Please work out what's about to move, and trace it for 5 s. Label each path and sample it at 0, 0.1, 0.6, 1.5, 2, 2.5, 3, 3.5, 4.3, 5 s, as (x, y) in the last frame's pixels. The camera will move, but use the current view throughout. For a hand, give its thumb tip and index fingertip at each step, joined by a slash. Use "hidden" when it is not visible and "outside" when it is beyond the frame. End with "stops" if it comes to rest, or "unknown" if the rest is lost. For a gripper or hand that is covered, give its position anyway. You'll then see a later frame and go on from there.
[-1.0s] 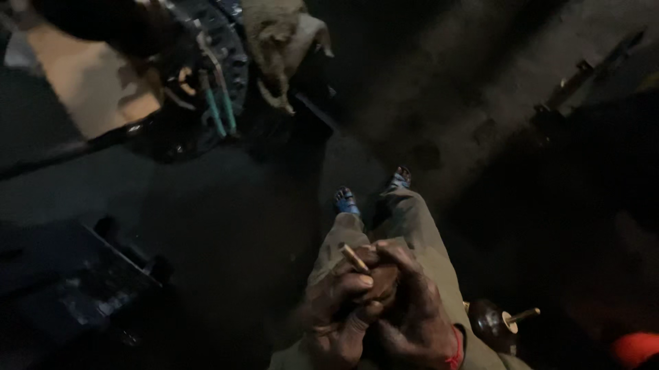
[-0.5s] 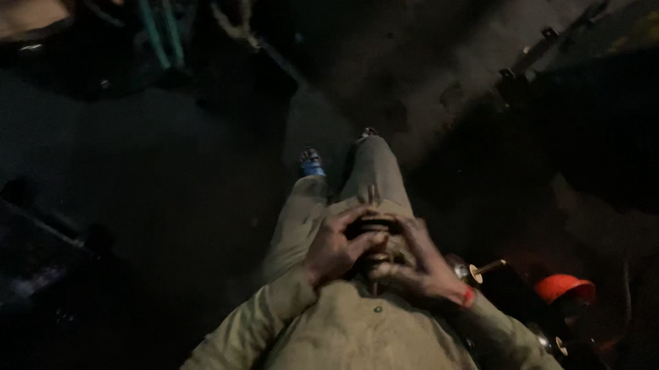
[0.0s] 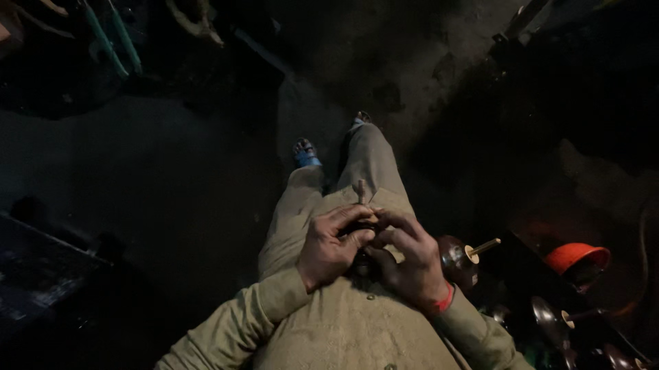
brown porcelain bushing with brass rod: (364, 236) (365, 239) (367, 243) (373, 261) (367, 270) (376, 235) (333, 187) (190, 133) (87, 146) (94, 171)
small brown porcelain collar: hidden hidden hidden hidden hidden hidden hidden hidden (79, 5) (106, 117)
left hand: (372, 236)/(374, 218) (375, 236)/(377, 217) (376, 241)/(378, 229) (370, 278)/(362, 247) (343, 257)/(381, 252) (365, 220)/(372, 235) (325, 163)/(329, 174) (155, 113)/(188, 103) (36, 132)/(94, 120) (47, 157)/(103, 163)
right hand: (368, 249)/(374, 228) (368, 252)/(376, 232) (371, 251)/(380, 225) (383, 267)/(378, 253) (364, 290)/(368, 274) (383, 241)/(378, 231) (340, 205)/(327, 168) (155, 47)/(157, 18) (74, 32)/outside (100, 135)/(102, 106)

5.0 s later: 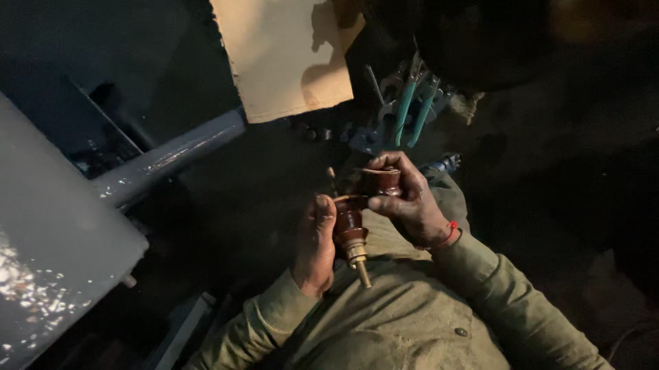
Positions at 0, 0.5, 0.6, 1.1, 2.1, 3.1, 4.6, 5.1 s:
brown porcelain bushing with brass rod: (349, 223) (352, 222) (356, 225) (332, 236) (314, 216) (418, 265) outside outside
small brown porcelain collar: (382, 182) (409, 176) (409, 167) (354, 187) (322, 166) (458, 223) outside outside
left hand: (321, 200)/(344, 206) (334, 193)/(367, 199) (339, 204)/(367, 202) (309, 203)/(352, 187) (290, 183)/(339, 183) (419, 222)/(455, 231) outside outside
right hand: (375, 201)/(376, 164) (392, 194)/(399, 164) (406, 180)/(404, 158) (348, 201)/(354, 166) (354, 110)/(349, 87) (506, 214)/(506, 184) outside outside

